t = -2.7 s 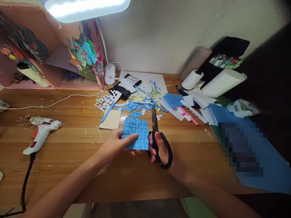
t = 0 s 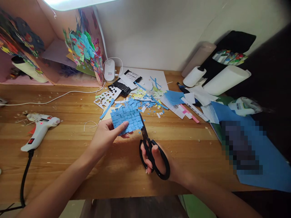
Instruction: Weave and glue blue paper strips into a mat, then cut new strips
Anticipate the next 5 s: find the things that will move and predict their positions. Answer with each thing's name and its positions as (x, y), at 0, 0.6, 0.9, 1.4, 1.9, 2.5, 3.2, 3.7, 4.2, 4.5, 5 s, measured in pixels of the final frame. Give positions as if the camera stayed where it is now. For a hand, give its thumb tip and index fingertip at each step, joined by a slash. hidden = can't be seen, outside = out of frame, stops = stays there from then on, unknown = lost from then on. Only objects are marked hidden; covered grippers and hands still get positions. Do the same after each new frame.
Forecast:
woven blue paper mat: (127, 119) (130, 122) (132, 124) (133, 125) (133, 125) (119, 110) (164, 79) (163, 80) stops
black scissors: (147, 142) (147, 141) (149, 140) (149, 140) (150, 140) (162, 117) (155, 126) (158, 126) (166, 115) (165, 115) (167, 113)
blue paper rectangle: (174, 98) (174, 98) (174, 98) (174, 98) (174, 98) (174, 98) (174, 98) (174, 85) (145, 127) stops
cream card: (107, 116) (107, 116) (107, 116) (107, 116) (107, 116) (107, 116) (107, 116) (107, 116) (107, 116) (111, 117) (114, 115)
left hand: (132, 122)/(131, 127) (134, 125)/(132, 130) (135, 128)/(134, 133) (136, 128)/(134, 133) (137, 128)/(134, 133) (123, 111)/(119, 125) (171, 79)/(165, 77) (171, 78)/(164, 80) (139, 134)/(139, 129) (115, 131)/(113, 119) (105, 121)/(111, 120)
right hand: (155, 146)/(143, 156) (154, 145)/(143, 155) (156, 144)/(142, 153) (153, 144)/(143, 154) (154, 141)/(144, 152) (163, 124)/(165, 125) (162, 134)/(160, 129) (168, 133)/(162, 127) (168, 119)/(168, 117) (167, 122)/(168, 116) (172, 117)/(168, 115)

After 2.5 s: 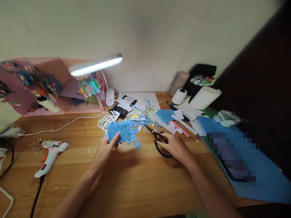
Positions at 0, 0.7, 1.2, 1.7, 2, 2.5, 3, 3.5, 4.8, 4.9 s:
woven blue paper mat: (120, 131) (155, 101) (154, 102) stops
black scissors: (156, 135) (151, 144) (153, 143) (160, 132) (159, 132) (159, 131) stops
blue paper rectangle: (165, 116) (165, 116) (164, 106) (143, 145) stops
cream card: (111, 139) (111, 139) (111, 139) (111, 139) (110, 138) (113, 135) (134, 145) (126, 148) stops
white marker with green end: (185, 125) (185, 125) (185, 125) (185, 125) (185, 125) (185, 125) (185, 125) (177, 119) (171, 146) (159, 147)
left hand: (122, 133)/(120, 145) (160, 102)/(156, 99) (159, 102)/(154, 103) (136, 152)/(137, 148) (116, 151)/(115, 139) (108, 142)/(113, 141) (126, 138)/(131, 145) (130, 145)/(129, 144) stops
right hand: (157, 141)/(160, 142) (158, 150)/(156, 146) (164, 149)/(158, 144) (162, 136)/(162, 133) (162, 138)/(162, 133) (164, 135)/(160, 133) (179, 124)/(177, 123) (176, 120)/(178, 118) (166, 136)/(166, 119) (156, 136)/(156, 120)

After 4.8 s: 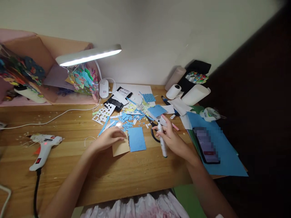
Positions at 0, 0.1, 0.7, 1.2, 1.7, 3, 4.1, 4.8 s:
cream card: (121, 145) (121, 144) (122, 144) (118, 142) (118, 142) (118, 142) (124, 138) (124, 136)
white marker with green end: (162, 140) (152, 141) (178, 114) (157, 135) (160, 141) (196, 140) (148, 151) (150, 142)
white marker cap: hidden hidden hidden (148, 135) (143, 141) hidden (101, 128) (101, 128)
left hand: (125, 138)/(126, 139) (125, 138)/(127, 138) (127, 133)/(129, 132) (151, 136)/(150, 130) (146, 142)/(146, 139) (122, 175)/(126, 179) (127, 130)/(124, 130) (125, 130)/(124, 129)
right hand: (159, 131)/(160, 116) (150, 132)/(151, 117) (172, 117)/(174, 117) (155, 135)/(154, 133) (147, 142)/(151, 143) (171, 138)/(168, 141) (140, 141)/(135, 137) (142, 131)/(139, 128)

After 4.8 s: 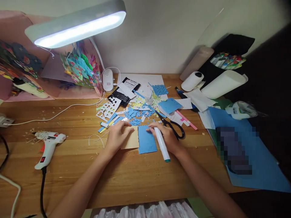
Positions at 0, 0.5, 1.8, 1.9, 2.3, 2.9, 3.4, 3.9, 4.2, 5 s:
cream card: (130, 137) (131, 138) (131, 137) (131, 137) (132, 137) (132, 138) (132, 137) (132, 138) (132, 138) (135, 149)
white marker with green end: (161, 144) (175, 136) (158, 130) (158, 130) (159, 130) (160, 129) (160, 128) (159, 128) (159, 129) (166, 138)
left hand: (132, 129)/(131, 127) (132, 129)/(131, 128) (133, 128)/(133, 126) (133, 128)/(135, 127) (136, 130)/(137, 127) (136, 130)/(137, 127) (136, 131)/(137, 127) (136, 131)/(137, 127) (137, 131)/(137, 127) (136, 139)/(137, 139)
right hand: (152, 131)/(148, 127) (158, 125)/(153, 120) (142, 125)/(145, 129) (142, 125)/(145, 129) (142, 125)/(145, 129) (142, 126)/(147, 131) (142, 128)/(148, 133) (143, 131)/(149, 136) (143, 132)/(149, 136) (146, 135)/(151, 141)

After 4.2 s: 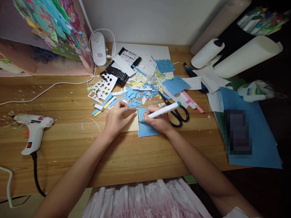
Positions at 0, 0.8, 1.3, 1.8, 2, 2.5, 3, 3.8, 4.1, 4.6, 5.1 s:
cream card: (130, 121) (133, 133) (132, 133) (133, 133) (133, 133) (132, 133) (132, 133) (133, 133) (133, 133) (134, 122) (134, 120)
white marker with green end: (162, 111) (169, 121) (166, 123) (167, 123) (167, 122) (166, 122) (165, 122) (165, 122) (164, 123) (174, 113) (166, 110)
left hand: (136, 114)/(137, 110) (135, 123)/(136, 122) (135, 123)/(136, 121) (135, 123)/(136, 121) (135, 123)/(136, 122) (135, 123)/(136, 121) (135, 123)/(136, 121) (135, 124)/(136, 122) (135, 123)/(136, 122) (135, 112)/(135, 111) (136, 111)/(136, 110)
right hand: (142, 115)/(150, 120) (147, 118)/(152, 124) (144, 119)/(148, 124) (144, 120)/(148, 124) (144, 121)/(149, 126) (143, 127)/(151, 132) (143, 127)/(151, 132) (144, 128)/(150, 133) (143, 130)/(150, 134) (151, 108)/(153, 114) (147, 105)/(151, 110)

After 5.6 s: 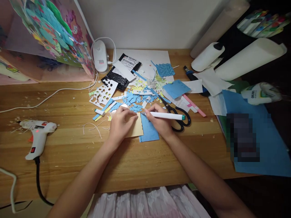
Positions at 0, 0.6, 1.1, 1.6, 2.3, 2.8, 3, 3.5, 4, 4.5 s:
cream card: (135, 126) (135, 126) (135, 126) (135, 126) (133, 127) (136, 137) (136, 135) stops
white marker with green end: (165, 116) (166, 115) (167, 114) (166, 113) (175, 113) (172, 127) (172, 127) (169, 128) stops
left hand: (136, 116)/(137, 115) (136, 116)/(137, 115) (138, 116)/(137, 115) (138, 117)/(137, 115) (136, 117)/(135, 116) (137, 125)/(137, 125) (137, 124)/(137, 123) stops
right hand: (145, 110)/(149, 115) (146, 111)/(150, 117) (146, 112)/(152, 120) (146, 115)/(153, 121) (152, 113)/(157, 122) (149, 123)/(153, 128) (149, 122)/(153, 128) (147, 122)/(149, 124) stops

